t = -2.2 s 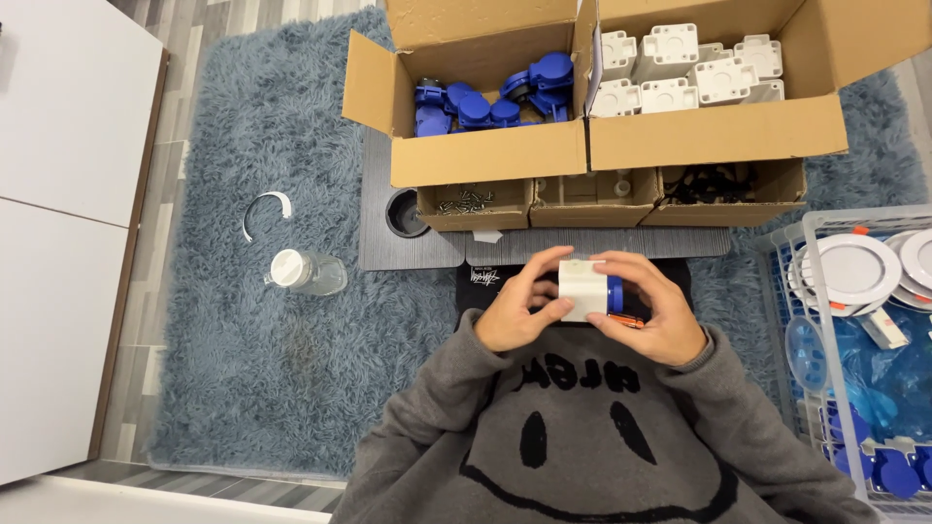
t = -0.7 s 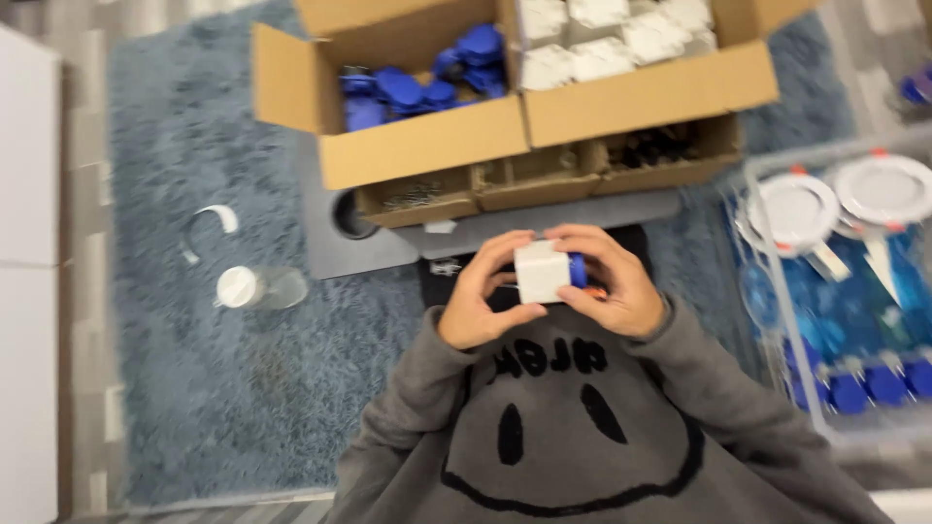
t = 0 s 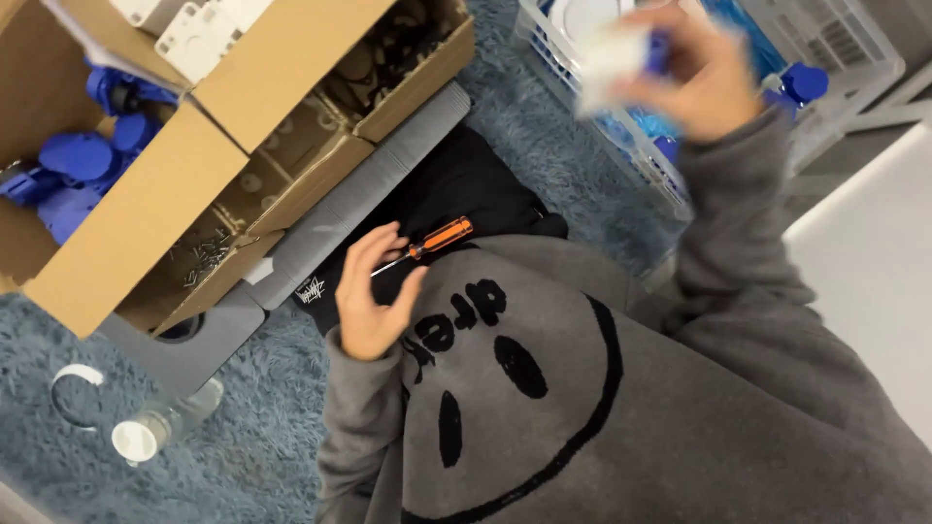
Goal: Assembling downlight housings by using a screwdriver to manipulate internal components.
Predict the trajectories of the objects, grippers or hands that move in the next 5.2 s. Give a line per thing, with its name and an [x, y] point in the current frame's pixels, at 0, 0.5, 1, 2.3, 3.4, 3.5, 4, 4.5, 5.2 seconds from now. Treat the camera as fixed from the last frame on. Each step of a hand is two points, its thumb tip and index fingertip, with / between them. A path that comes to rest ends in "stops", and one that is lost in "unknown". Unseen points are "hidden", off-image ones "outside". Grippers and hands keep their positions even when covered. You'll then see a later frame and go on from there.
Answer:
assembled white and blue socket: [623, 61] [684, 117] hidden hidden hidden hidden hidden hidden hidden
blue socket cover with black core: hidden hidden [2, 169] hidden [312, 275] [312, 266] [312, 252] [303, 255] [272, 273]
black rubber gasket: hidden hidden hidden hidden hidden hidden [366, 73] [351, 202] [316, 256]
left hand: [423, 269]/[393, 233] [388, 280]/[369, 255] [78, 239]/[21, 216] [78, 170]/outside [359, 274]/[309, 245] [356, 264]/[299, 239] [354, 250]/[306, 229] [351, 252]/[294, 228] [300, 279]/[285, 276]
right hand: [616, 96]/[626, 24] [685, 134]/[682, 99] [641, 110]/[650, 97] [332, 94]/[378, 88] [373, 68]/[345, 43] [366, 70]/[351, 57] [372, 83]/[351, 65] [383, 195]/[358, 191] [347, 238]/[324, 222]

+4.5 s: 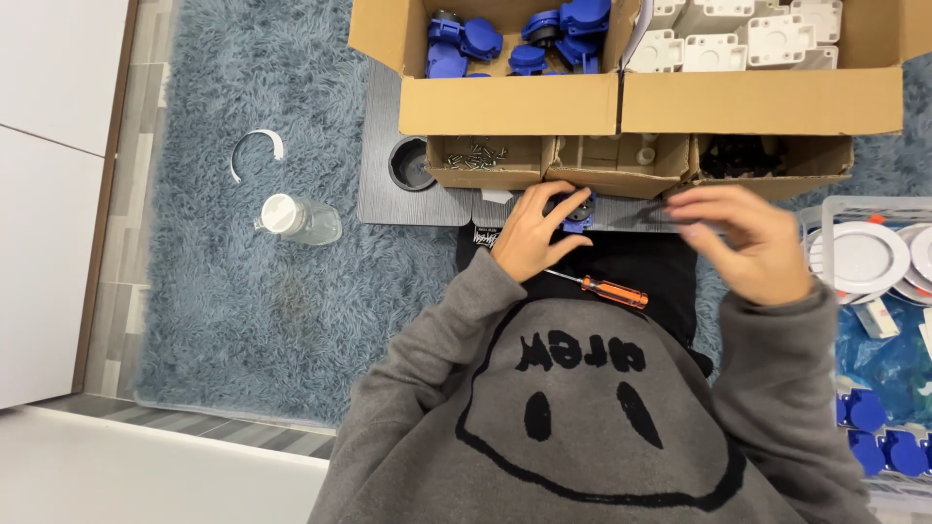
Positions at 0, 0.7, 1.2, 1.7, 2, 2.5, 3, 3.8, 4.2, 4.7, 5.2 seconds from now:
blue socket cover with black core: [574, 211] [583, 204] [583, 204] [583, 204] [583, 204] [583, 204] [583, 204] [586, 216] [586, 211] [599, 216] [609, 212]
black rubber gasket: [663, 215] [597, 221] [589, 231] [585, 210] [584, 212] [581, 204] [585, 206] [583, 210] [583, 206] [595, 223] [604, 218]
left hand: [588, 240]/[587, 191] [576, 224]/[575, 212] [572, 227]/[576, 221] [563, 208]/[575, 211] [560, 206]/[573, 207] [564, 206]/[572, 206] [569, 211]/[573, 210] [582, 238]/[568, 221] [584, 231]/[559, 212] [586, 247]/[574, 204] [602, 239]/[590, 193]
right hand: [688, 233]/[680, 214] [620, 231]/[621, 207] [607, 232]/[606, 229] [603, 211]/[601, 211] [601, 212]/[600, 211] [595, 208]/[594, 206] [598, 213]/[596, 212] [600, 221]/[596, 220] [600, 221]/[598, 220] [626, 212]/[624, 204] [628, 201]/[631, 195]

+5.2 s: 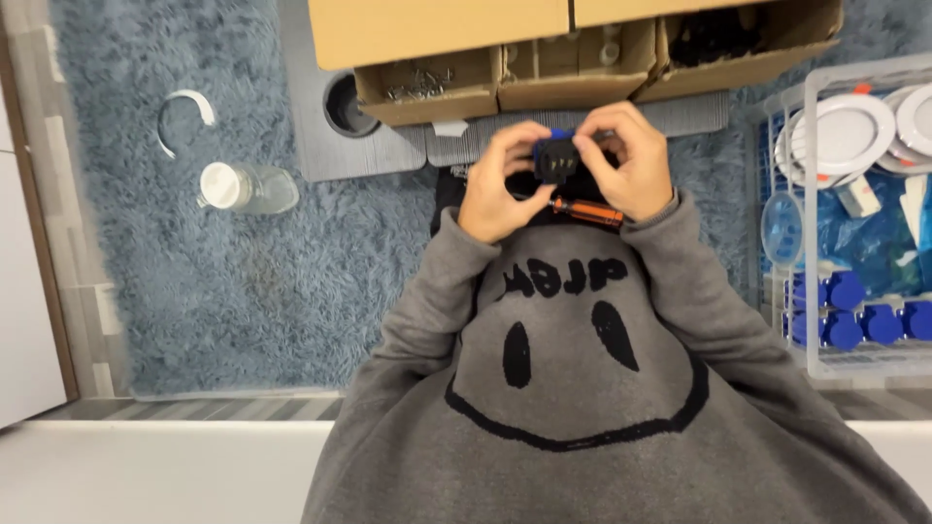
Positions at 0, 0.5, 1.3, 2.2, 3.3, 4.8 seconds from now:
blue socket cover with black core: [555, 156] [557, 175] [523, 169] [501, 158] [520, 168] [490, 177]
black rubber gasket: [555, 160] [557, 177] [520, 164] [504, 153] [535, 162] hidden
white socket housing: outside outside outside outside [564, 171] [517, 160]
left hand: [556, 183]/[535, 134] [562, 206]/[545, 150] [494, 154]/[504, 150] [513, 199]/[494, 119] [545, 192]/[514, 125] [521, 180]/[505, 130]
right hand: [578, 136]/[581, 129] [578, 152]/[582, 148] outside outside [545, 185]/[555, 148] [515, 53]/[541, 70]

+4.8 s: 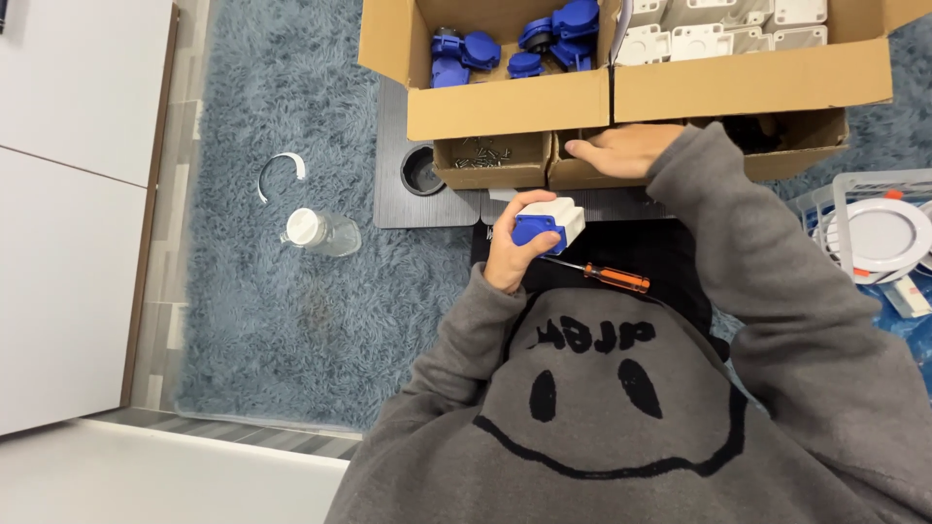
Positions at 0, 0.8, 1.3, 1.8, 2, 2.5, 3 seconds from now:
blue socket cover with black core: [536, 233] [537, 234] [535, 229] [542, 233] [543, 233] [568, 240] [576, 255]
white socket housing: [561, 220] [561, 222] [559, 217] [564, 221] [565, 220] [571, 220] [580, 231]
small white cable gland: hidden hidden [622, 181] [590, 223] [588, 225] [603, 224] [607, 229]
left hand: [563, 240]/[553, 197] [562, 236]/[554, 200] [557, 227]/[551, 195] [564, 230]/[561, 197] [567, 232]/[562, 197] [596, 252]/[579, 202] [605, 270]/[586, 208]
right hand: [566, 136]/[588, 152] [574, 140]/[605, 167] [615, 188]/[609, 157] [585, 236]/[594, 207] [589, 236]/[588, 220] [602, 228]/[604, 221] [642, 186]/[637, 238]

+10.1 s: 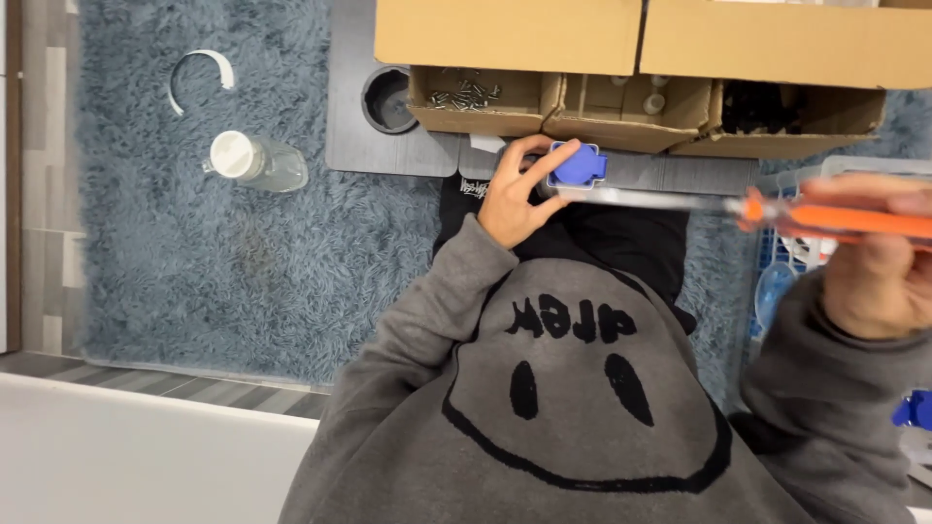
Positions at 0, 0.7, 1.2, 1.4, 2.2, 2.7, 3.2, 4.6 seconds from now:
orange-handled screwdriver: [779, 213] [562, 93] [650, 107] [718, 128] [767, 173] [782, 151] [748, 68] [669, 95]
small metal screw: hidden hidden [510, 81] [518, 96] [536, 152] [553, 171] [611, 145] [599, 155]
left hand: [576, 198]/[575, 148] [585, 194]/[577, 139] [560, 190]/[542, 141] [510, 152]/[489, 110] [537, 161]/[530, 146] [556, 181]/[542, 174] [594, 194]/[582, 157] [586, 191]/[574, 167]
right hand: [880, 230]/[889, 198] [562, 108]/[575, 81] [686, 116]/[721, 88] [783, 134]/[831, 116] [860, 180]/[912, 147] [814, 151]/outside [749, 62]/outside [698, 118]/outside

